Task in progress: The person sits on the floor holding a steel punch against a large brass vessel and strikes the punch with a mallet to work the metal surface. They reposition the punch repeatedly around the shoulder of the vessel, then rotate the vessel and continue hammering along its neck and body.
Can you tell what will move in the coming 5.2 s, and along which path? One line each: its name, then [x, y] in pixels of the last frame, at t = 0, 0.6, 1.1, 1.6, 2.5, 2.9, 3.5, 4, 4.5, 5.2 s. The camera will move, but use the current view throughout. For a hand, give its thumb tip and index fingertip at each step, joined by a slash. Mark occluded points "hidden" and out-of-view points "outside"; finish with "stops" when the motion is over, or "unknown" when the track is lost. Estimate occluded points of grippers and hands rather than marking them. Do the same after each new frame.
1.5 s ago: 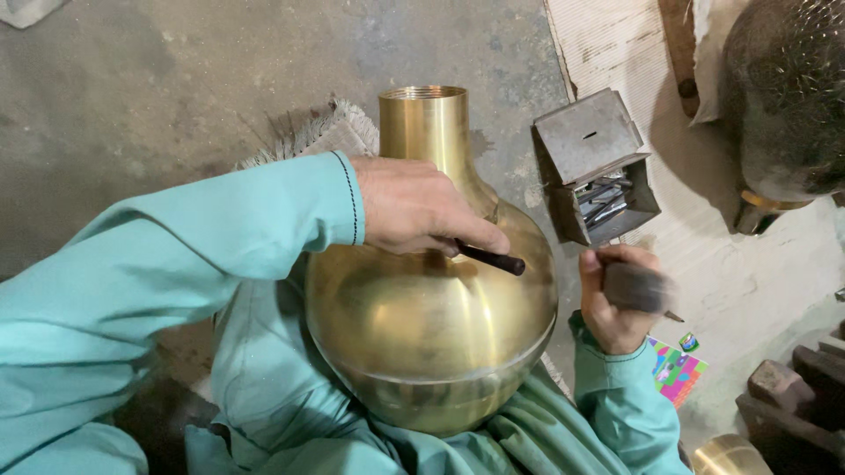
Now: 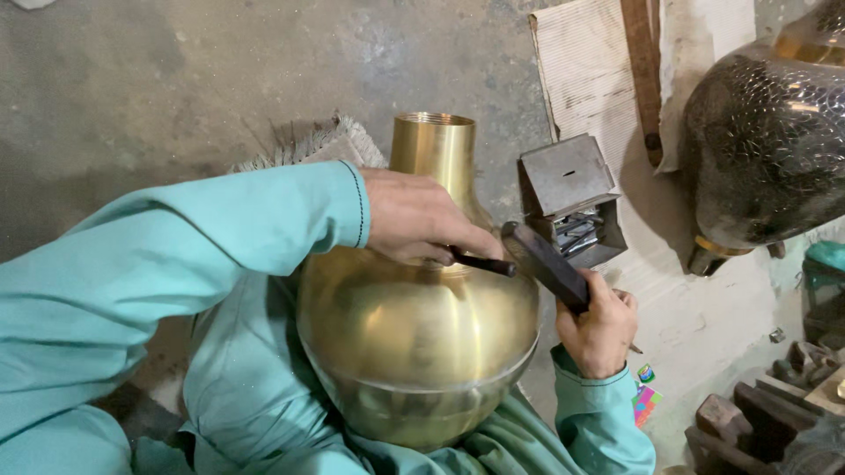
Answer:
dark steel punch: [478, 263] [476, 270] [464, 255] [439, 231] [399, 241] [394, 250] [402, 240] [415, 231] [437, 249] [482, 291]
dark flat wooden mallet: [552, 272] [580, 303] [591, 277] [604, 194] [510, 169] [549, 211] [573, 204] [563, 193] [543, 224] [580, 318]
left hand: [444, 266]/[497, 259] [451, 275]/[501, 275] [437, 269]/[488, 249] [427, 255]/[445, 220] [411, 257]/[404, 230] [413, 256]/[409, 227] [417, 252]/[422, 213] [420, 251]/[421, 209] [433, 262]/[448, 241] [449, 282]/[488, 285]
right hand: [563, 296]/[575, 275] [576, 282]/[588, 280] [595, 277]/[610, 258] [596, 235]/[615, 212] [591, 203]/[592, 161] [589, 200]/[581, 186] [586, 198]/[586, 181] [603, 218]/[608, 187] [587, 249]/[593, 219] [565, 284]/[580, 279]

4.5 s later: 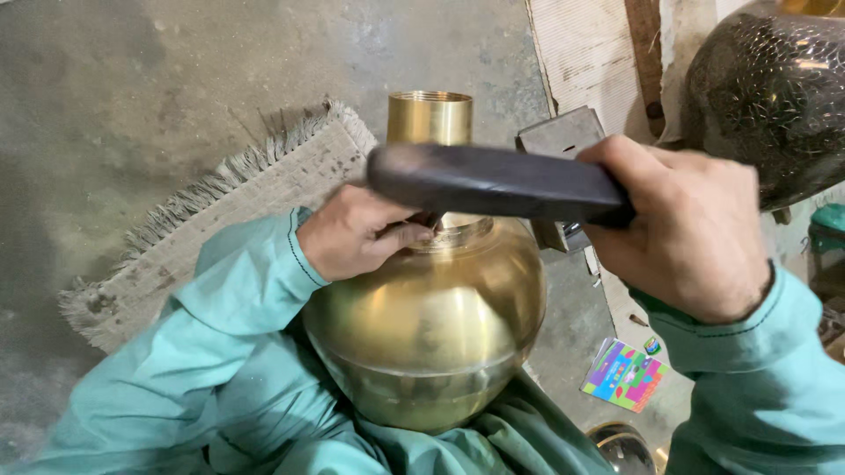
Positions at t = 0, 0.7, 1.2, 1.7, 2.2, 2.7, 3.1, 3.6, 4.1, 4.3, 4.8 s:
large brass vessel: [425, 288] [425, 288] [425, 288] [424, 285] [432, 294] [429, 302] [439, 292] [456, 286] stops
dark steel punch: [428, 222] [476, 262] [471, 284] [308, 150] [356, 147] [287, 197] [346, 177] [512, 205] [510, 206] [506, 205] [518, 211]
dark flat wooden mallet: [535, 186] [579, 286] [573, 313] [558, 297] [551, 309] [537, 253] [576, 271] [537, 244] [627, 183] [637, 181] [604, 183]
left hand: [424, 236]/[438, 212] [442, 255]/[482, 255] [430, 255]/[474, 273] [330, 147]/[316, 122] [377, 164]/[385, 132] [301, 195]/[291, 178] [357, 205]/[352, 169] [496, 233]/[519, 191] [490, 233]/[522, 180] [488, 232]/[514, 181] [498, 235]/[528, 194]
right hand: [582, 209]/[586, 176] [562, 252]/[577, 245] [578, 254]/[593, 259] [541, 298]/[527, 294] [539, 310]/[519, 314] [519, 266]/[492, 260] [532, 258]/[529, 253] [531, 270]/[539, 260] [611, 231]/[629, 223] [620, 227]/[639, 218] [610, 225]/[633, 206]

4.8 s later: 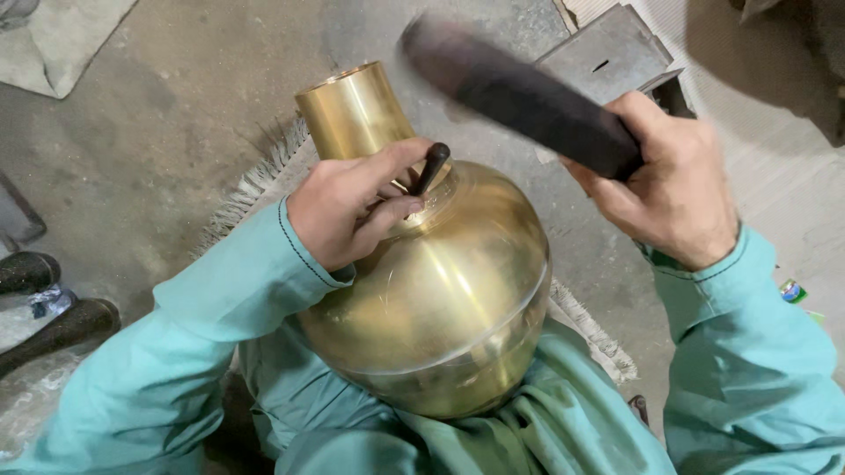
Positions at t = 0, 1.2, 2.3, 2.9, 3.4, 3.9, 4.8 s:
dark steel punch: [428, 173] [468, 220] [465, 229] [461, 226] [448, 215] [474, 200] [469, 196]
dark flat wooden mallet: [544, 111] [578, 220] [557, 237] [562, 232] [630, 231] [547, 203] [644, 201]
left hand: [415, 205]/[428, 150] [431, 235]/[489, 211] [429, 242]/[489, 223] [421, 240]/[479, 215] [416, 235]/[463, 205] [436, 221]/[495, 186] [433, 218]/[490, 180]
right hand: [568, 162]/[589, 130] [563, 223]/[573, 214] [575, 228]/[578, 217] [568, 222]/[581, 217] [575, 224]/[587, 227] [561, 234]/[579, 228] [570, 218]/[584, 216]

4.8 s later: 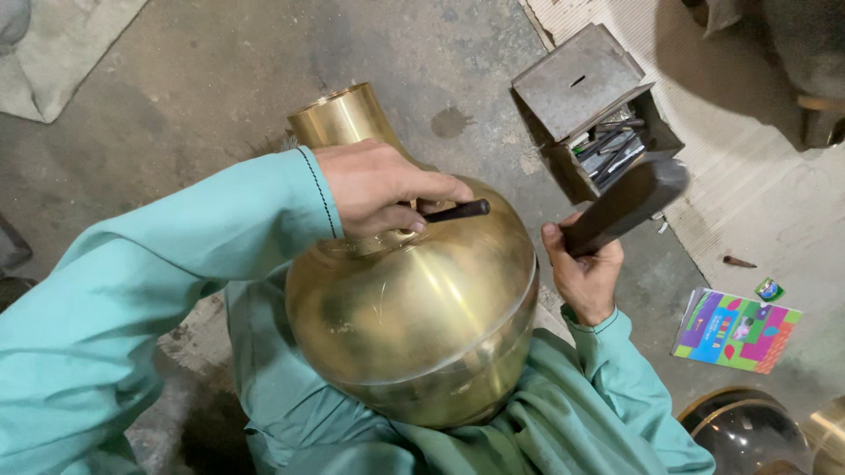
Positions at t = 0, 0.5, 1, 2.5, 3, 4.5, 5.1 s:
dark steel punch: [454, 212] [452, 217] [453, 215] [414, 205] [407, 210] [447, 218] [419, 169]
dark flat wooden mallet: [618, 211] [621, 207] [623, 198] [645, 121] [532, 182] [603, 202] [551, 192]
left hand: [421, 234]/[473, 197] [419, 236]/[467, 200] [419, 234]/[471, 197] [396, 236]/[419, 189] [395, 230]/[414, 182] [410, 237]/[456, 206] [397, 196]/[428, 151]
right hand: [552, 228]/[564, 226] [552, 224]/[567, 223] [556, 222]/[568, 223] [577, 193]/[593, 176] [577, 193]/[583, 169] [548, 221]/[560, 209] [542, 221]/[559, 204]

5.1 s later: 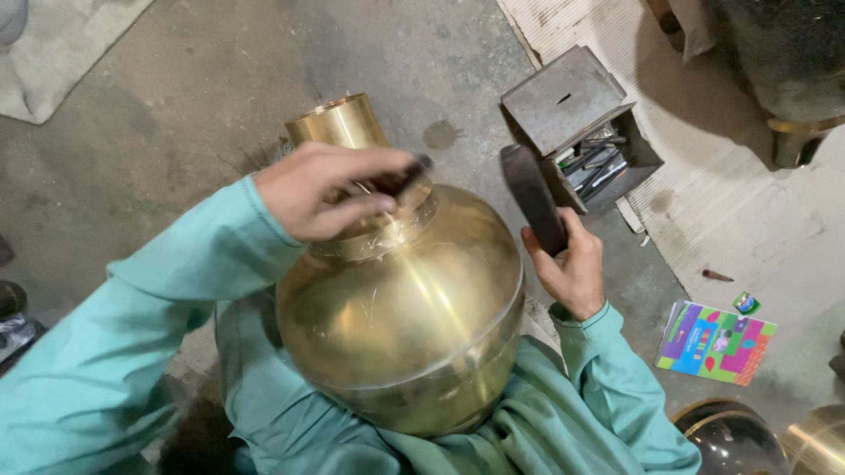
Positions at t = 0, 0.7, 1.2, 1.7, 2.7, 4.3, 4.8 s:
large brass vessel: [399, 284] [399, 284] [399, 284] [399, 290] [414, 265] [383, 188] [390, 183]
dark steel punch: [411, 178] [187, 312] [237, 345] [402, 403] [391, 370] [168, 332] hidden
dark flat wooden mallet: [536, 205] [524, 335] [519, 324] stops
left hand: [389, 203]/[420, 161] [193, 298]/[193, 292] [251, 343]/[249, 328] [385, 394]/[393, 391] [371, 368]/[376, 353] [172, 320]/[160, 310] [164, 272]/[146, 262]
right hand: [528, 231]/[544, 216] [500, 342]/[503, 332] [532, 397]/[531, 379] [658, 440]/[659, 413] [431, 348]/[449, 293] outside/[324, 431] unknown

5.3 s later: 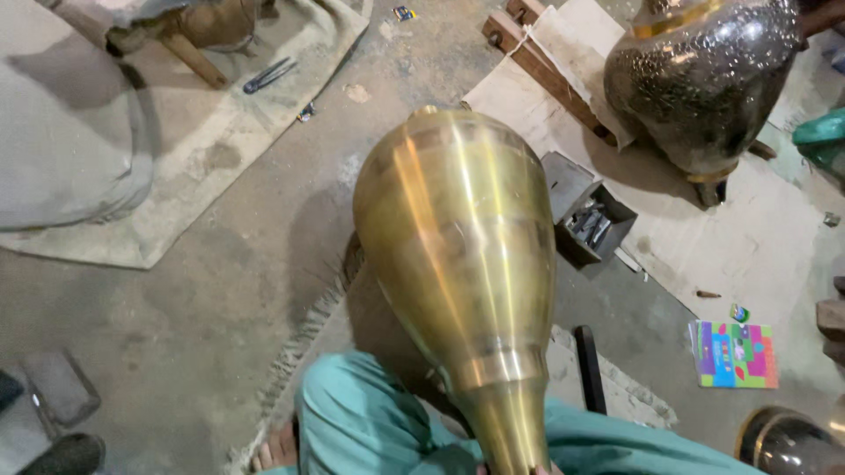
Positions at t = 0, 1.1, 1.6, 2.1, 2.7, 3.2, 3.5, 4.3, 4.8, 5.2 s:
large brass vessel: [459, 264] [519, 266] [492, 283] [512, 331] [481, 364] [543, 418] [539, 426] stops
dark steel punch: hidden hidden hidden [391, 363] [410, 385] hidden hidden outside outside outside
dark flat wooden mallet: [590, 372] [590, 372] [590, 372] [590, 372] [590, 372] [590, 372] [590, 372] [590, 372] [667, 430] [672, 470]
left hand: [294, 394]/[285, 395] [471, 400]/[461, 387] [420, 353]/[409, 338] [409, 332]/[396, 324] [422, 381]/[413, 361] [478, 425]/[473, 395] unknown
right hand: [536, 451]/[500, 428] [632, 433]/[580, 425] outside outside outside outside outside [611, 423]/[613, 401] [686, 468]/[667, 462] outside

